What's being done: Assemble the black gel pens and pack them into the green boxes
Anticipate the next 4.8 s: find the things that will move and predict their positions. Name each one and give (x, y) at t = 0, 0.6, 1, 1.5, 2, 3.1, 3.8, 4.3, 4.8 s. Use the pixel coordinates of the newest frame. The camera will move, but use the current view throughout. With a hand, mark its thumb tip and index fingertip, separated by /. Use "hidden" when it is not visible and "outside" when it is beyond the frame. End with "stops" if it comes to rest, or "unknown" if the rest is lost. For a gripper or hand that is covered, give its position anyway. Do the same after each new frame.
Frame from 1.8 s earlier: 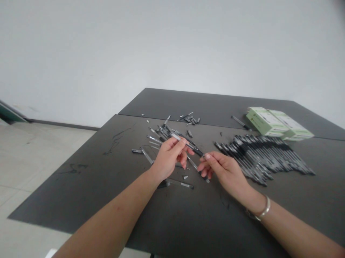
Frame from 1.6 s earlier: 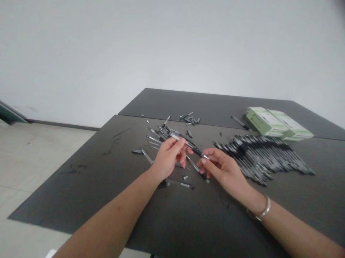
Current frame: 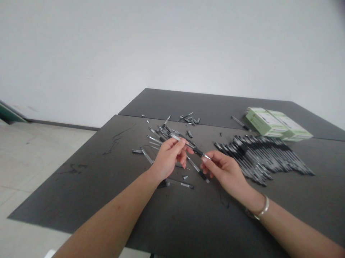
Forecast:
black gel pen: (188, 145) (189, 146) (189, 146) (190, 146) (176, 140) (181, 149) (184, 151) (180, 148) (180, 145)
clear pen cap: (189, 134) (189, 134) (189, 134) (189, 134) (189, 134) (189, 134) (191, 135) (199, 159) (196, 167)
left hand: (187, 139)/(188, 146) (189, 140)/(188, 146) (189, 141)/(188, 148) (190, 141)/(187, 148) (174, 132)/(173, 140) (183, 140)/(183, 149) (187, 141)/(187, 150) (179, 135)/(180, 144) (177, 133)/(177, 140)
right hand: (202, 159)/(202, 165) (203, 160)/(200, 172) (202, 160)/(201, 175) (202, 160)/(201, 175) (198, 160)/(200, 172) (199, 145)/(194, 144) (191, 137)/(191, 138) (198, 162)/(200, 158) (199, 169)/(198, 166)

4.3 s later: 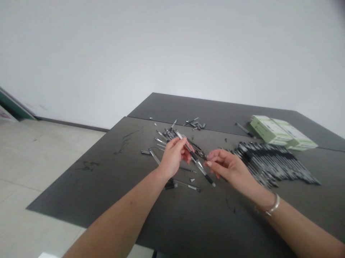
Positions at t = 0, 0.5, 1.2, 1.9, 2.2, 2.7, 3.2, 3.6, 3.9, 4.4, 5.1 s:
black gel pen: (189, 150) (189, 148) (194, 150) (196, 153) (197, 148) (220, 150) (246, 150) (247, 158) (247, 160) hidden hidden
clear pen cap: (208, 161) (205, 169) (207, 167) (207, 169) (212, 163) (237, 148) (243, 133) hidden hidden hidden hidden
clear pen barrel with black grip: (205, 175) (205, 175) (205, 175) (205, 175) (205, 175) (205, 175) (205, 175) (205, 175) (205, 175) (205, 175) (207, 167)
left hand: (189, 138)/(189, 146) (187, 136)/(186, 143) (194, 141)/(193, 148) (198, 145)/(197, 152) (196, 142)/(198, 148) (204, 153)/(202, 152) (196, 150)/(197, 148) (195, 150)/(195, 148) (193, 149)/(194, 146) stops
right hand: (207, 164)/(208, 161) (207, 172)/(205, 168) (206, 171)/(205, 168) (205, 172)/(205, 172) (209, 164)/(207, 164) (224, 152)/(220, 149) (242, 146)/(244, 146) (243, 157)/(249, 162) (245, 156)/(251, 163) (211, 170)/(213, 172) (211, 177)/(211, 179)

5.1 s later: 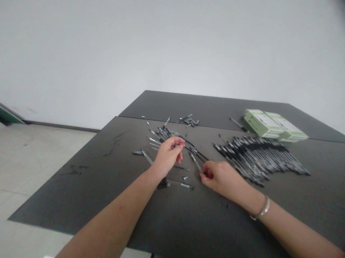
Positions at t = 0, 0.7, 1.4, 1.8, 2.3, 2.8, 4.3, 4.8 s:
clear pen barrel with black grip: (198, 166) (197, 158) (184, 154) (184, 152) (183, 152) (183, 151) (186, 159) (187, 160)
thin black ink refill: (199, 158) (200, 158) (201, 158) (203, 161) (205, 165) (204, 163) (203, 163) (206, 165)
left hand: (184, 147)/(184, 143) (195, 152)/(194, 153) (183, 139)/(182, 144) (182, 138)/(182, 143) (181, 137)/(180, 141) (181, 137)/(180, 141) (190, 147)/(188, 147) (190, 147)/(189, 147)
right hand: (204, 174)/(204, 176) (203, 171)/(202, 173) (204, 160)/(202, 159) (204, 161)/(203, 163) (208, 166)/(204, 166) (206, 165)/(201, 163) (204, 167)/(203, 163) (207, 167)/(204, 164)

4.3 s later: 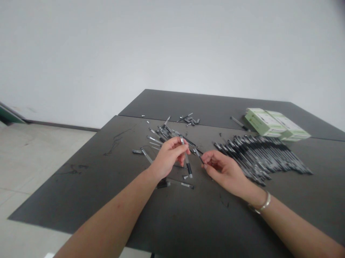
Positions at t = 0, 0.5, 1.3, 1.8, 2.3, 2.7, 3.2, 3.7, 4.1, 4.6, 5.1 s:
thin black ink refill: (203, 162) (207, 164) (205, 169) (208, 162) (208, 159) (210, 161) (211, 156) (202, 161) (202, 168) (202, 164) (201, 163)
right hand: (204, 166)/(203, 162) (207, 166)/(204, 163) (204, 168)/(200, 165) (202, 163)/(199, 171) (207, 158)/(200, 164) (210, 155)/(205, 163) (210, 153)/(203, 161) (200, 166)/(198, 169) (200, 169)/(196, 171) (203, 168)/(202, 174) (203, 169)/(201, 174)

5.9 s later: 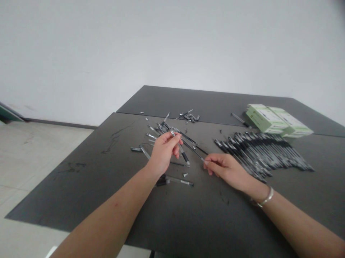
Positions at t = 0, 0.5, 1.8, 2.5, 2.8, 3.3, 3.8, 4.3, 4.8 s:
thin black ink refill: (202, 159) (199, 161) (197, 166) stops
thin black ink refill: (203, 150) (203, 150) (203, 150) (200, 150) (200, 150) (206, 172) (208, 183) stops
left hand: (183, 136)/(181, 137) (183, 136)/(181, 137) (183, 137)/(182, 140) (183, 137)/(181, 139) (183, 137)/(181, 139) (181, 136)/(181, 138) (177, 132)/(177, 135) stops
right hand: (204, 163)/(205, 171) (203, 165)/(204, 169) (204, 153)/(203, 146) (201, 149)/(202, 150) (204, 150)/(204, 154) (204, 167)/(206, 167) (207, 183)/(211, 184) stops

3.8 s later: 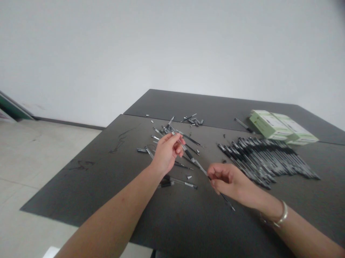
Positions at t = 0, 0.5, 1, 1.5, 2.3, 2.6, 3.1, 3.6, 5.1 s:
clear pen barrel with black grip: (183, 147) (184, 147) (184, 147) (184, 147) (188, 150) (191, 154) (185, 147) (185, 146) (189, 146)
thin black ink refill: (214, 183) (214, 185) (213, 184) (213, 183) (208, 181) (206, 179) (194, 157) (194, 156) (195, 150)
small silver pen tip: (198, 151) (198, 151) (198, 151) (198, 151) (198, 151) (198, 151) (198, 151) (197, 151) (209, 161)
left hand: (183, 135)/(182, 137) (182, 135)/(182, 137) (182, 135)/(182, 137) (182, 135)/(182, 137) (187, 138)/(186, 140) (189, 140)/(192, 145) (179, 136)/(184, 140) (178, 136)/(183, 140) (183, 135)/(185, 140)
right hand: (211, 186)/(215, 186) (212, 187)/(215, 188) (210, 187)/(213, 187) (212, 186)/(214, 186) (202, 176)/(203, 172) (201, 171)/(203, 168) (208, 156)/(201, 153) (201, 152)/(196, 153) (207, 164)/(208, 162)

